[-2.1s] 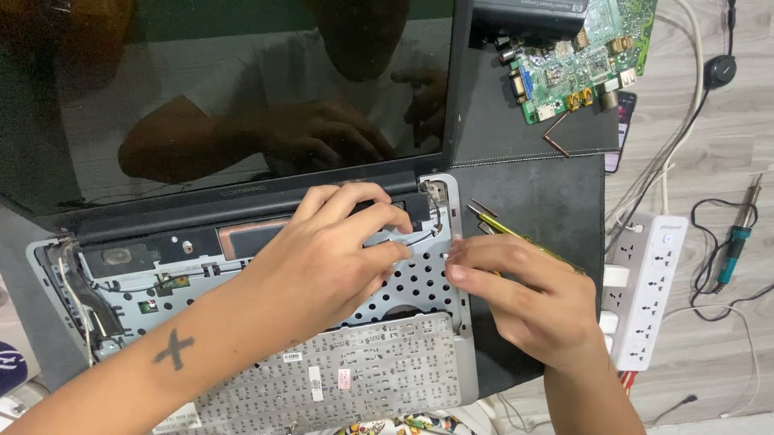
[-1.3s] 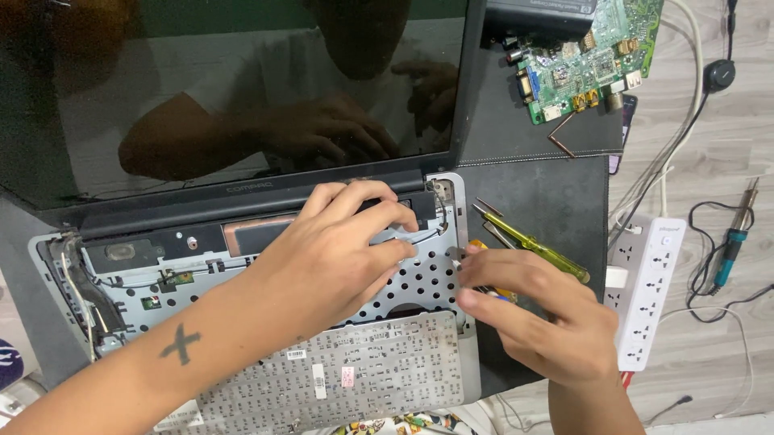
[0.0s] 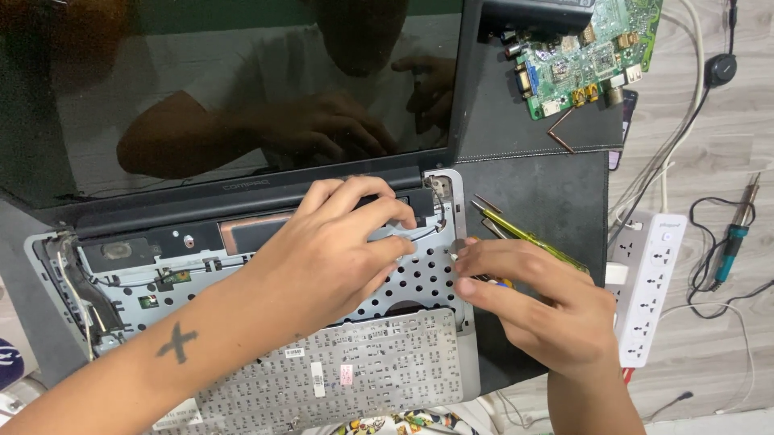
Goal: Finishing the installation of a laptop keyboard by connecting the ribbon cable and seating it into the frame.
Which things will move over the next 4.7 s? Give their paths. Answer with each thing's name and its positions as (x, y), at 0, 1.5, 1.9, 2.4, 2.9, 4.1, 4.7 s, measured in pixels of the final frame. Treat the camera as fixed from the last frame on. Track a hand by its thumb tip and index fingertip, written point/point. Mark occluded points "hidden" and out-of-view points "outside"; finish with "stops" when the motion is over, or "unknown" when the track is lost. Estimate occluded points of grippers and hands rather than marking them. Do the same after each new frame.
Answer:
left hand: (392, 262)/(403, 253) (394, 259)/(407, 252) (391, 259)/(405, 253) (388, 259)/(404, 253) (392, 259)/(406, 253) (370, 283)/(388, 273) (361, 330)/(372, 297)
right hand: (492, 279)/(463, 283) (474, 277)/(443, 280) (492, 271)/(464, 272) (484, 263)/(458, 268) (467, 286)/(434, 279) (492, 271)/(458, 275) (480, 265)/(457, 270)

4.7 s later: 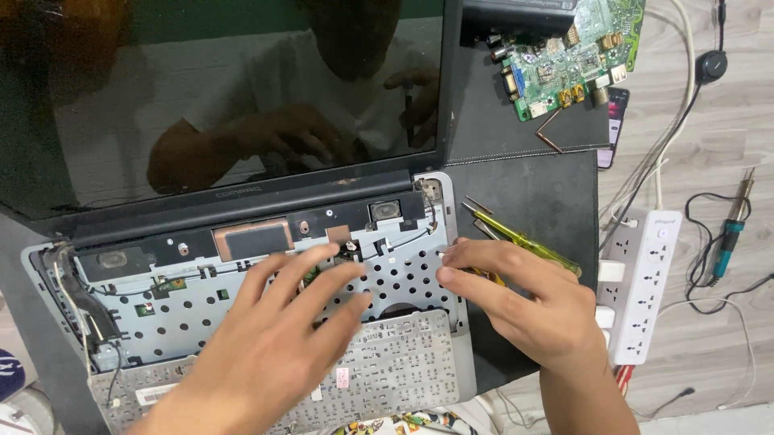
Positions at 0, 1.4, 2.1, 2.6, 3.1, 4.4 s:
black precision screwdriver with blue cap: (466, 267) (470, 270) (480, 271) (600, 255) (512, 186) (512, 186)
left hand: (352, 334)/(362, 301) (366, 350)/(367, 316) (368, 349)/(371, 316) (366, 346)/(366, 317) (380, 341)/(386, 314) outside/(317, 406)
right hand: (465, 266)/(442, 272) (468, 269)/(446, 269) (486, 260)/(459, 272) (580, 253)/(661, 242) (532, 205)/(543, 170) (438, 409)/(464, 318)

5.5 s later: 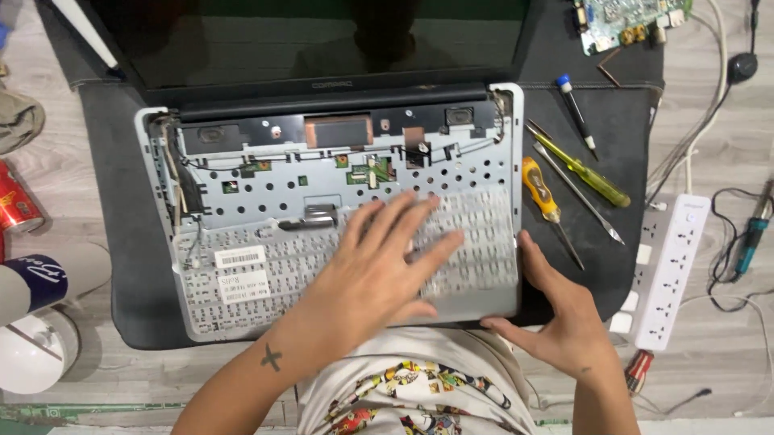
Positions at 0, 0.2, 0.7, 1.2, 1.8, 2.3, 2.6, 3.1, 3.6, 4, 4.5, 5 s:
silver-backed laptop keyboard: (345, 260) (353, 251) (349, 250) (359, 269) (361, 266) (352, 252) (355, 244) (358, 236) (354, 240) (353, 247) (355, 255) (358, 263)
left hand: (438, 316)/(456, 232) (441, 314)/(454, 252) (453, 319)/(474, 309) (476, 377)/(480, 343) (498, 350)/(507, 344) (547, 286)/(525, 254) (551, 279)/(520, 256) (549, 248)/(524, 248) (553, 250)/(524, 257) (545, 252)/(518, 268) (539, 253)/(528, 265) (393, 146)/(381, 127)
right hand: (488, 327)/(525, 235) (488, 326)/(526, 234) (487, 324)/(544, 250) (495, 320)/(542, 239) (493, 323)/(522, 240) (493, 319)/(514, 287) (500, 325)/(515, 308) (497, 336)/(506, 306) (511, 345)/(517, 308) (500, 345)/(514, 313) (500, 338)/(516, 301) (493, 336)/(526, 255)

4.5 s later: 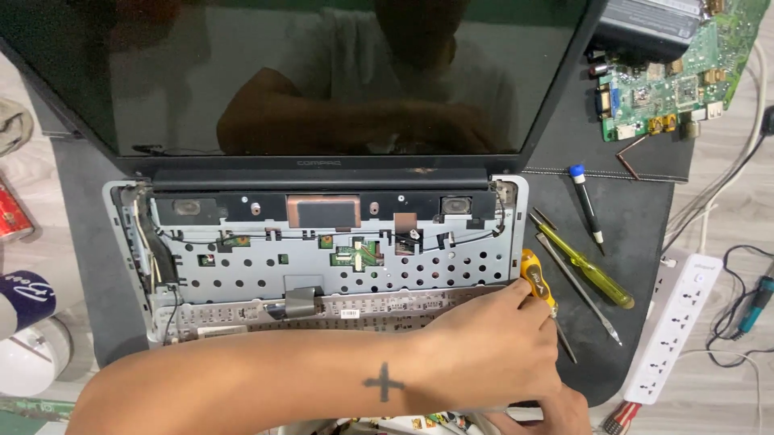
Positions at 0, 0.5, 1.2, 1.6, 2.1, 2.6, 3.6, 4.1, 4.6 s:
silver-backed laptop keyboard: (341, 326) (338, 348) stops
thin metal pry tool: (579, 289) (579, 289) (579, 289) (579, 289) (579, 289) (585, 297) (581, 295) (632, 322) (611, 384)
left hand: (533, 358)/(519, 364) (385, 242)/(373, 220) (412, 215)/(371, 242) (385, 217)/(371, 200) (358, 220)/(362, 198) (371, 225)/(353, 225) (358, 225)/(355, 199) (316, 223)/(311, 206) (272, 217)/(274, 211)
right hand: (485, 405)/(507, 367) (477, 412)/(521, 332) (482, 421)/(521, 334) (583, 344)/(584, 326) (600, 283)/(605, 270) (593, 290)/(602, 287) (545, 321)/(564, 314) (614, 308)/(621, 306) (565, 376)/(607, 373)

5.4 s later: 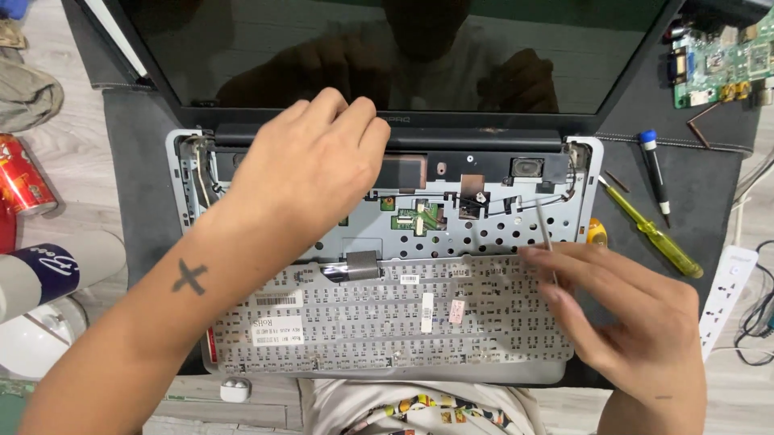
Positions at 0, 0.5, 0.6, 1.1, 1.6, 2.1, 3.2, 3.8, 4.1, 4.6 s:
thin metal pry tool: (551, 256) (538, 226) (543, 226) (517, 189) (518, 177) (522, 177) (538, 164) (533, 169) (535, 178) (536, 182)
left hand: (311, 148)/(352, 155) (395, 168)/(393, 155) (405, 188)/(410, 159) (424, 184)/(424, 153) (427, 178)/(420, 152) (427, 178)/(422, 153) (425, 167)/(435, 135) stops
right hand: (545, 283)/(531, 267) (582, 241)/(510, 206) (544, 224)/(502, 200) (507, 182)/(471, 172) (501, 168)/(477, 169) (501, 169)/(471, 156) (484, 172)/(472, 169) (484, 170)/(475, 171) (487, 174)/(472, 173) (494, 175)/(476, 171)

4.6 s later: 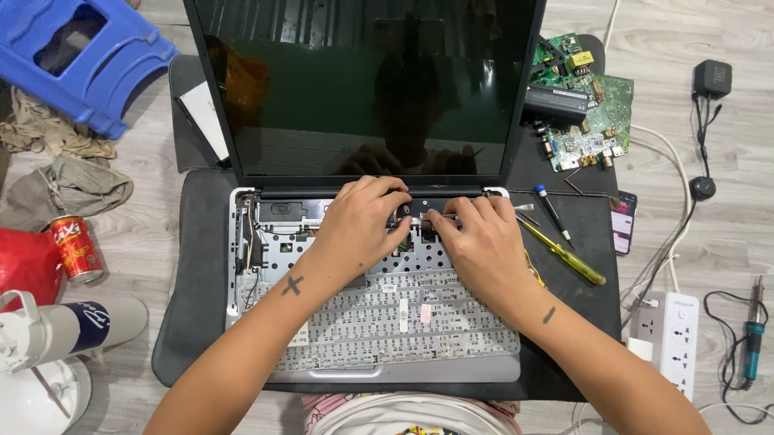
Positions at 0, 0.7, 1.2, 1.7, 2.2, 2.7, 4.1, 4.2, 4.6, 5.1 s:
thin metal pry tool: (466, 214) (466, 213) (461, 227) (457, 232) (460, 234) (463, 254) hidden hidden hidden hidden
left hand: (405, 219)/(407, 198) (404, 222)/(407, 199) (401, 223)/(406, 199) (395, 220)/(399, 198) (397, 220)/(400, 198) (409, 222)/(408, 199) (419, 231)/(408, 199) stops
right hand: (443, 215)/(433, 215) (444, 212)/(432, 213) (444, 226)/(432, 218) (446, 229)/(431, 220) (446, 232)/(431, 221) (443, 252)/(430, 229) (443, 256)/(429, 225) (443, 259)/(430, 225) (444, 259)/(430, 223) (452, 262)/(434, 226)

